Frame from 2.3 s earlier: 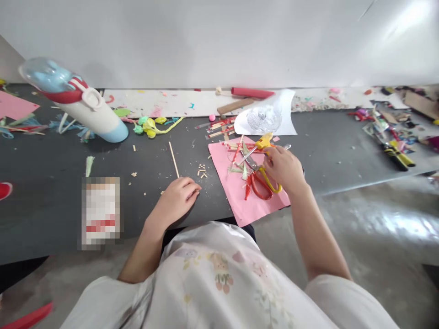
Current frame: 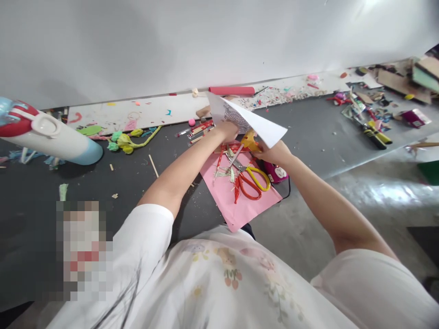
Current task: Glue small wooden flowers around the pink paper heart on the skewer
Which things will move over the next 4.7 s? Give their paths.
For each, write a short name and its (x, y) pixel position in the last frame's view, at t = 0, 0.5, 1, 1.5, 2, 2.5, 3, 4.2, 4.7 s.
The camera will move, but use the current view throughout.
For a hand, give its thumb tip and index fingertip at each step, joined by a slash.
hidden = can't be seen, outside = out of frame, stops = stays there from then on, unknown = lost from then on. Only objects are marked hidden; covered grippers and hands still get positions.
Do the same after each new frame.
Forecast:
yellow hot glue gun: (250, 142) (259, 137) (268, 134) (269, 134) (269, 135) (269, 136) (268, 137) (263, 140) (259, 138)
white paper with a round drawing: (244, 119) (246, 109) (247, 105) (250, 103) (248, 105) (239, 105) (230, 106) (228, 114) (235, 106)
left hand: (238, 132)/(236, 133) (237, 133)/(235, 135) (239, 132)/(236, 134) (238, 126)/(234, 129) (233, 125)/(229, 128) (224, 122)/(221, 120) (222, 123)/(221, 122) stops
right hand: (254, 152)/(258, 152) (259, 149)/(265, 151) (264, 145)/(269, 150) (265, 143)/(268, 150) (266, 144)/(268, 149) (266, 144)/(269, 152) (263, 145)/(267, 152) (262, 148)/(267, 153) (260, 147)/(264, 151)

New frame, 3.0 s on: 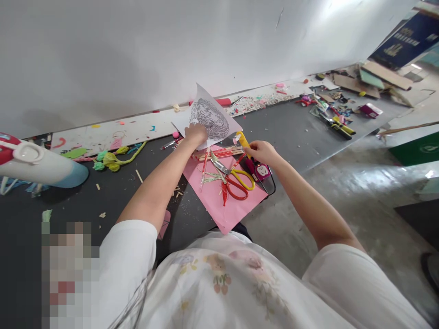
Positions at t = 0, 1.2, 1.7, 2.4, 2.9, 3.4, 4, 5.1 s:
yellow hot glue gun: (243, 141) (240, 143) (236, 142) (237, 137) (236, 139) (236, 138) (238, 143) (216, 164)
white paper with a round drawing: (208, 118) (207, 124) (213, 117) (210, 125) (211, 124) (212, 123) (205, 121) (124, 151)
left hand: (204, 133)/(203, 132) (204, 134)/(203, 133) (205, 134)/(205, 134) (190, 134)/(192, 137) (192, 135)/(196, 142) (197, 131)/(201, 138) (200, 127)/(202, 133) (109, 157)/(134, 159)
right hand: (243, 148)/(248, 154) (242, 151)/(248, 155) (240, 151)/(245, 154) (237, 144)/(244, 150) (237, 144)/(242, 149) (237, 144)/(244, 151) (240, 151)/(245, 155) (223, 174)/(231, 175)

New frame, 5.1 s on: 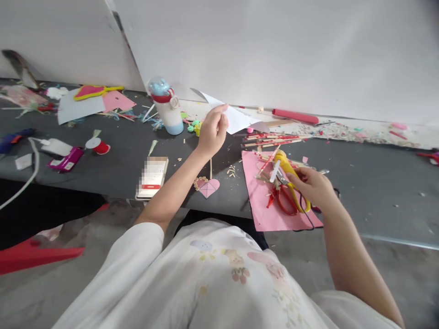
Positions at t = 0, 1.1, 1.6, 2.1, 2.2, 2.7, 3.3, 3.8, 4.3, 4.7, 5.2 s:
yellow hot glue gun: (283, 164) (251, 178) (248, 178) (250, 180) (251, 181) (264, 178) (296, 186) (319, 200) (428, 227) (410, 225) (392, 220)
white paper with a round drawing: (232, 115) (194, 168) (193, 169) (194, 168) (197, 161) (242, 113) (338, 105) (419, 126) (354, 149) (344, 159) (334, 158)
left hand: (225, 114)/(230, 125) (189, 177)/(201, 180) (187, 177)/(199, 177) (186, 171)/(198, 174) (188, 162)/(200, 167) (244, 84)/(243, 101) (376, 57)/(349, 81) outside/(407, 115) (343, 144)/(322, 151) (321, 153)/(312, 161) (303, 160)/(298, 163)
right hand: (287, 174)/(293, 181) (261, 190)/(265, 184) (258, 189)/(261, 183) unknown

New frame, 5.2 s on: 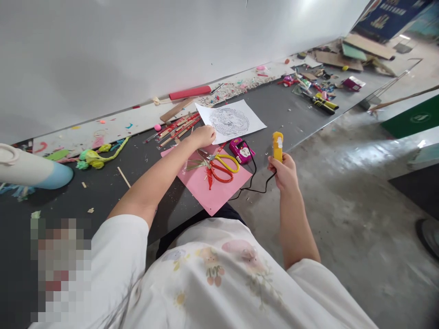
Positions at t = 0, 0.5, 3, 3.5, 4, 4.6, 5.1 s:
yellow hot glue gun: (278, 145) (275, 148) (269, 153) (262, 153) (211, 166) (196, 179) (196, 183)
white paper with a round drawing: (230, 121) (238, 119) (246, 100) (245, 106) stops
left hand: (214, 134)/(213, 138) (221, 138)/(220, 141) (238, 108)/(234, 107) (221, 105)/(224, 114) unknown
right hand: (267, 157)/(275, 156) (265, 158)/(273, 158) (267, 163)/(271, 165) (261, 167)/(266, 166) (215, 180)/(221, 174) (205, 190)/(209, 184) (203, 193)/(203, 178)

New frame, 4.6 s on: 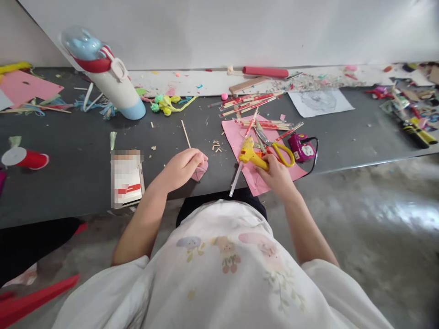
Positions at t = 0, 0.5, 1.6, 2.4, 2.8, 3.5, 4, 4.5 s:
yellow hot glue gun: (250, 154) (247, 158) (263, 153) (246, 155) (252, 158) (260, 157) (265, 155) (269, 158)
small wooden flower: hidden hidden hidden hidden hidden (211, 163) (216, 160) (227, 156)
left hand: (203, 152)/(206, 163) (185, 164)/(190, 175) (175, 169)/(178, 178) (169, 166)/(175, 175) (182, 157)/(192, 165) (214, 164)/(211, 162) (220, 161)/(216, 160) (227, 159)/(228, 156)
right hand: (256, 167)/(260, 164) (251, 170)/(255, 156) (257, 168)/(257, 162) (240, 169)/(236, 165) (248, 171)/(242, 169) (256, 169)/(249, 168) (262, 168)/(253, 167) (266, 172)/(255, 171)

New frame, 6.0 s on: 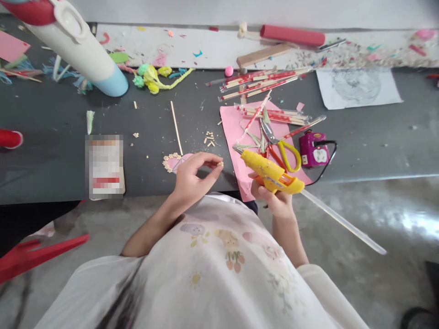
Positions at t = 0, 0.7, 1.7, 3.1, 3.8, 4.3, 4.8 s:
yellow hot glue gun: (264, 177) (272, 169) (273, 169) (272, 166) (301, 160) (283, 160) (300, 162)
small wooden flower: (221, 164) (233, 167) (237, 165) (236, 164) (220, 163) (215, 162) (214, 162)
left hand: (222, 167)/(222, 163) (230, 168)/(235, 166) (233, 167)/(238, 164) (232, 166)/(237, 163) (219, 164)/(222, 161) (215, 164)/(214, 161) (217, 163)/(211, 160)

